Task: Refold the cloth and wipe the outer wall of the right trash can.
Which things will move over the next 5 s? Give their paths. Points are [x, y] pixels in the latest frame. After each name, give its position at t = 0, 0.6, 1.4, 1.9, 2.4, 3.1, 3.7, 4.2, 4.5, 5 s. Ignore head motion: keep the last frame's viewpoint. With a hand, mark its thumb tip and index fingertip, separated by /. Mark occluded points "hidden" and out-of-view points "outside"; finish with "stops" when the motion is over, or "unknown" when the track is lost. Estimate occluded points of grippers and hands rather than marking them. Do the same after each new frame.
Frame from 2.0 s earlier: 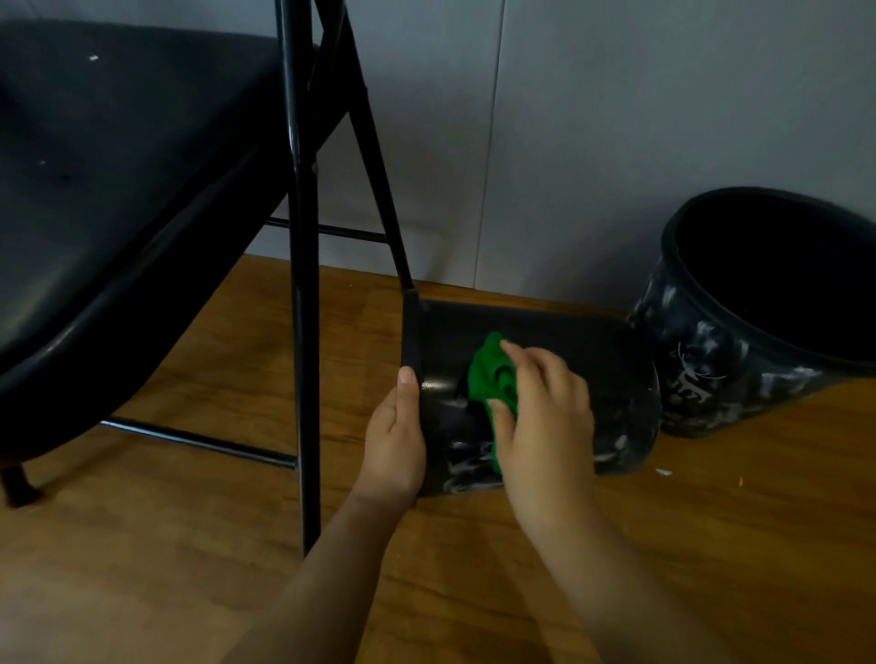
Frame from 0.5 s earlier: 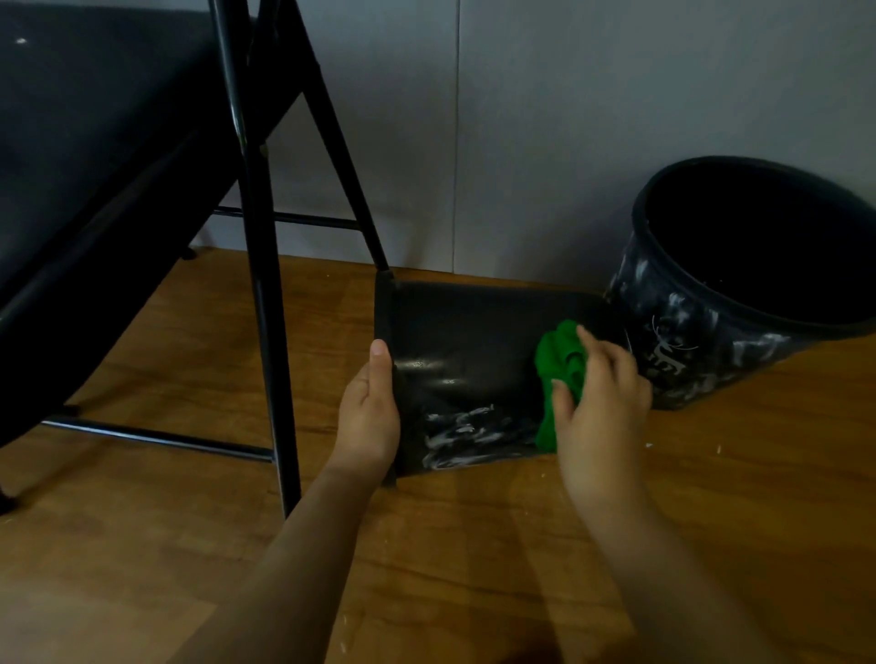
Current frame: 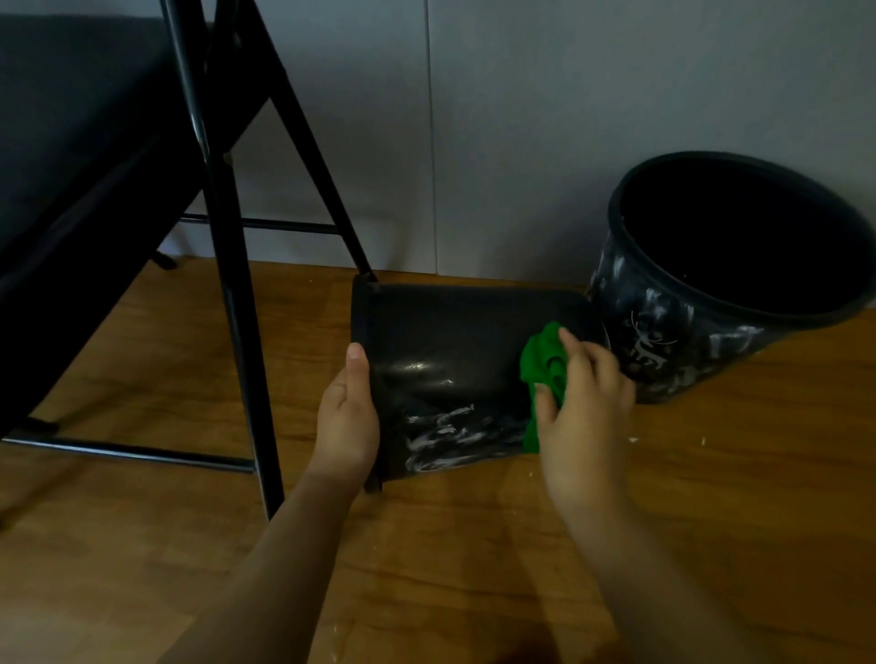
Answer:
green cloth: [545, 372] [582, 366] [606, 363] [605, 363] [608, 373] [581, 374] [549, 382] [542, 392] [516, 403] [531, 386]
right hand: [539, 389]/[566, 329] [580, 376]/[605, 323] [606, 365]/[631, 319] [603, 365]/[627, 319] [605, 374]/[626, 325] [580, 386]/[598, 329] [544, 400]/[561, 339] [542, 414]/[558, 350] [517, 433]/[528, 362] [532, 408]/[546, 342]

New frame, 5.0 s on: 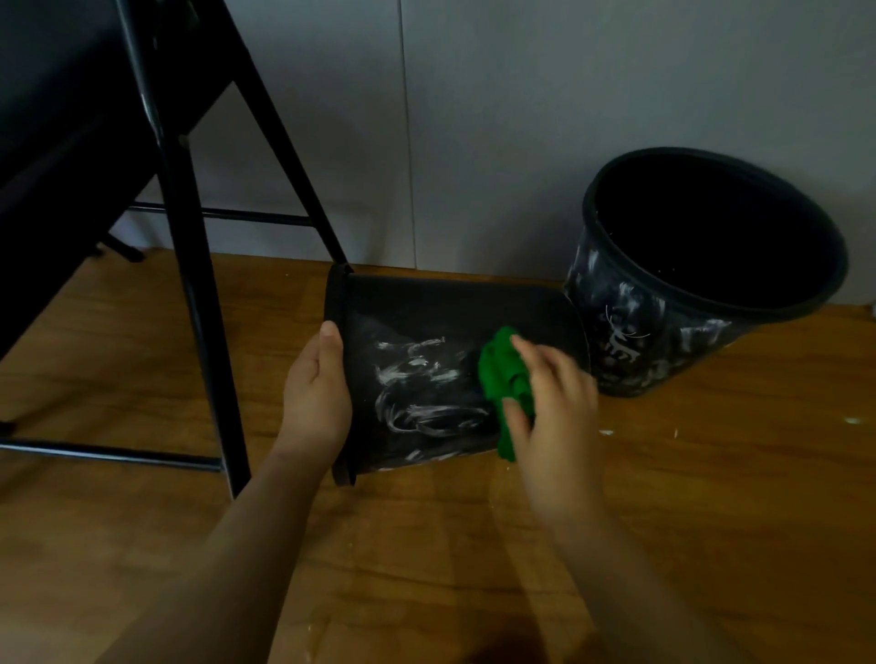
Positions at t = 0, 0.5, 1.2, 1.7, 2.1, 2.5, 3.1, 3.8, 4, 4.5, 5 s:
green cloth: [505, 379] [497, 366] [464, 355] [400, 377] [387, 372] [374, 371] [394, 334] [387, 372] [400, 355] [397, 356] [367, 358]
left hand: [324, 322]/[360, 350] [327, 324]/[362, 355] [328, 323]/[365, 351] [330, 326]/[370, 349] [332, 324]/[374, 345] [334, 329]/[376, 343] [334, 331]/[380, 345] [333, 348]/[383, 368] [340, 350]/[381, 365] [335, 345]/[376, 373] [330, 347]/[376, 364]
right hand: [506, 401]/[520, 335] [489, 377]/[507, 316] [461, 367]/[476, 306] [406, 401]/[402, 329] [398, 397]/[385, 326] [388, 393]/[368, 324] [395, 348]/[392, 287] [400, 398]/[386, 327] [407, 380]/[407, 313] [403, 385]/[401, 317] [373, 380]/[366, 313]

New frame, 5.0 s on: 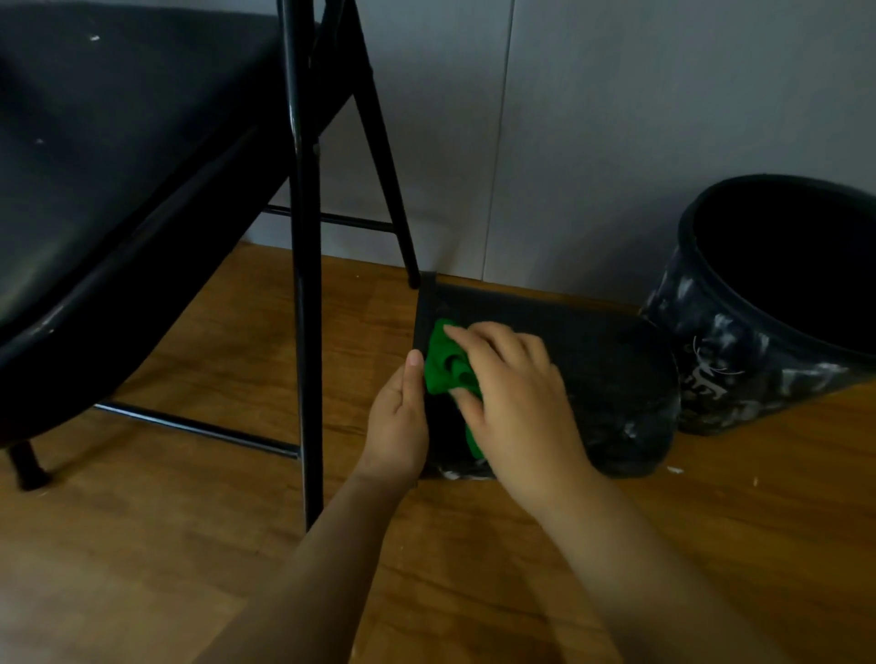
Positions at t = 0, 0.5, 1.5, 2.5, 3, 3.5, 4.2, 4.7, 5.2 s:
green cloth: [452, 367] [480, 394] [511, 374] [472, 369] [472, 401] [514, 372] [469, 404] [548, 384] [598, 381]
right hand: [456, 389]/[454, 322] [492, 423]/[482, 349] [505, 398]/[518, 337] [486, 414]/[463, 347] [498, 443]/[455, 380] [525, 419]/[508, 350] [488, 444]/[452, 384] [553, 433]/[547, 361] [587, 419]/[602, 352]

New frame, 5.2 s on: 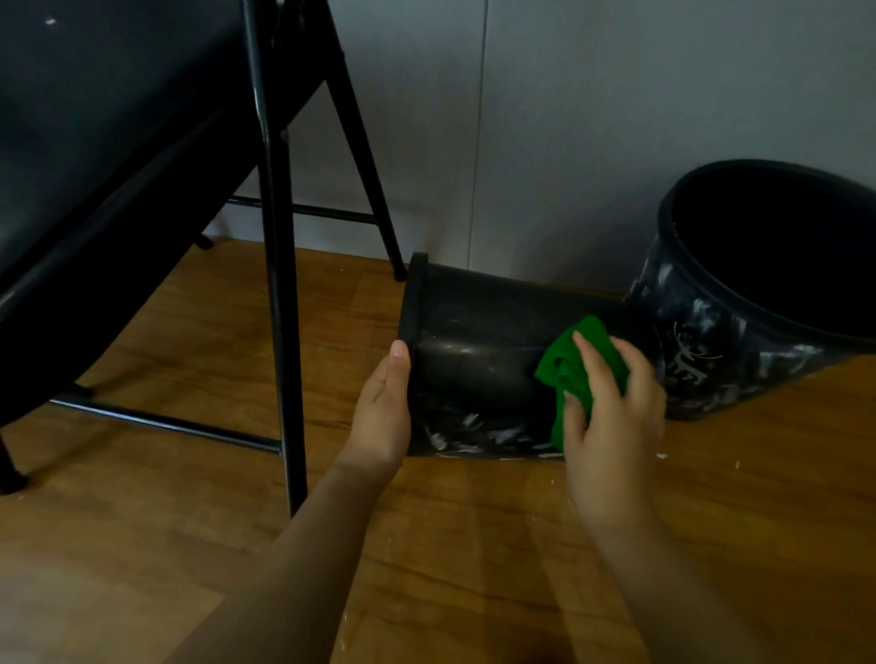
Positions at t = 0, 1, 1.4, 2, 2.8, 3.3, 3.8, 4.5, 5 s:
green cloth: [579, 368] [542, 371] [575, 368] [626, 366] [647, 366] [638, 380] [637, 370] [644, 365] [631, 384]
left hand: [399, 340]/[438, 349] [397, 338]/[434, 343] [399, 335]/[438, 340] [394, 336]/[433, 339] [395, 336]/[435, 341] [397, 335]/[435, 340] [388, 315]/[424, 327] [389, 345]/[423, 350] [381, 323]/[419, 334]
right hand: [569, 406]/[582, 339] [549, 420]/[535, 352] [575, 417]/[570, 346] [621, 403]/[629, 338] [636, 396]/[651, 334] [625, 413]/[640, 351] [627, 400]/[643, 340] [638, 393]/[651, 334] [618, 418]/[637, 356]

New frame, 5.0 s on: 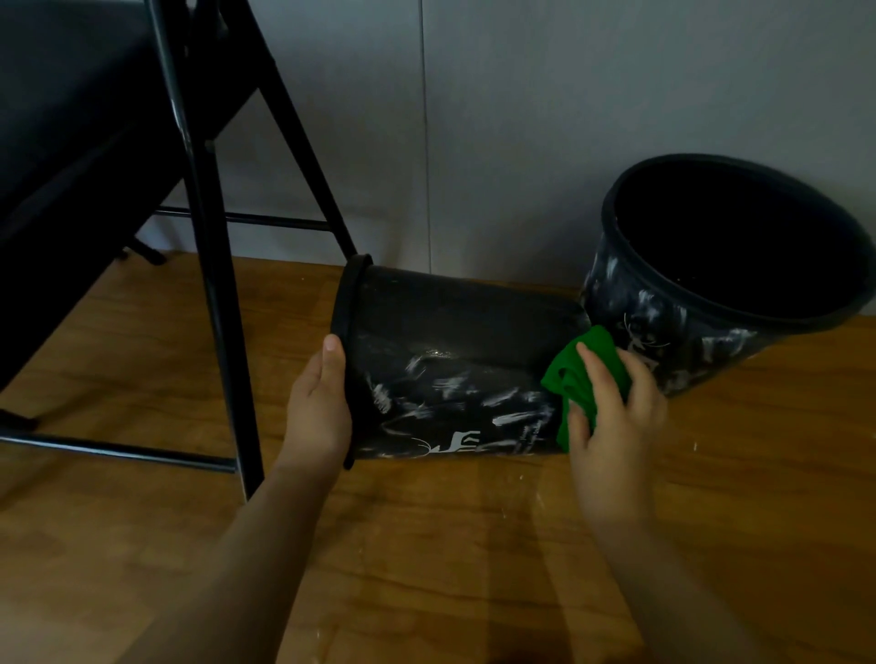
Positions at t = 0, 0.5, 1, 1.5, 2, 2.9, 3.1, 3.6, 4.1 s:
green cloth: [583, 376] [553, 378] [569, 372] [566, 377] [503, 386] [487, 384] [528, 375] [463, 377] [433, 383]
right hand: [573, 410]/[587, 348] [550, 421]/[549, 354] [561, 409]/[569, 343] [557, 414]/[571, 349] [502, 434]/[495, 363] [492, 434]/[478, 362] [522, 420]/[529, 349] [464, 422]/[455, 351] [446, 428]/[417, 363]

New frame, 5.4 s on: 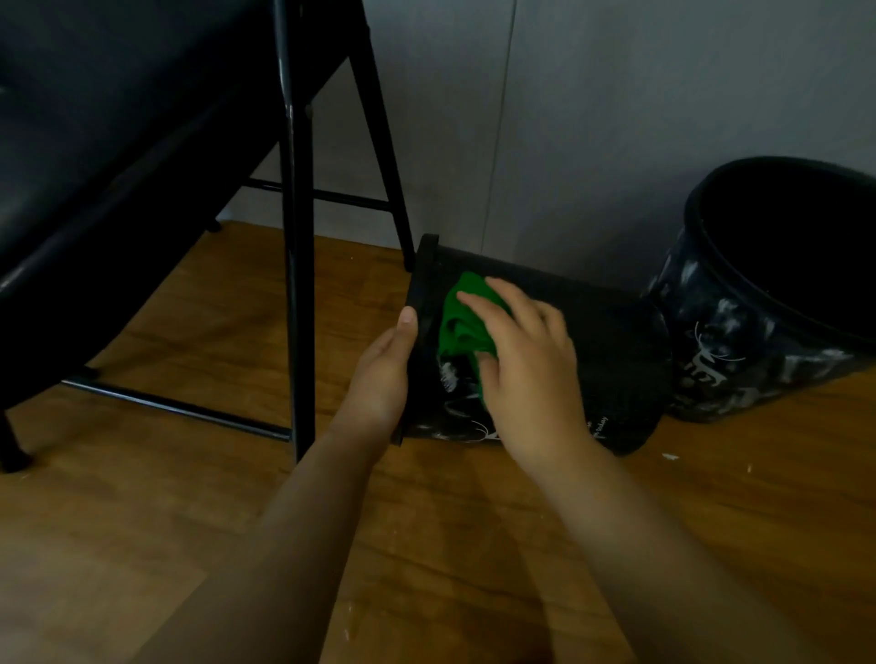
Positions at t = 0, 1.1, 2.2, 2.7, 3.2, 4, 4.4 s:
green cloth: [471, 318] [476, 348] [458, 369] [507, 361] [527, 365] [584, 368] [604, 371]
right hand: [484, 355]/[468, 291] [497, 386]/[468, 326] [482, 406]/[444, 351] [519, 406]/[504, 339] [529, 411]/[527, 340] [576, 409]/[589, 341] [594, 406]/[612, 340]

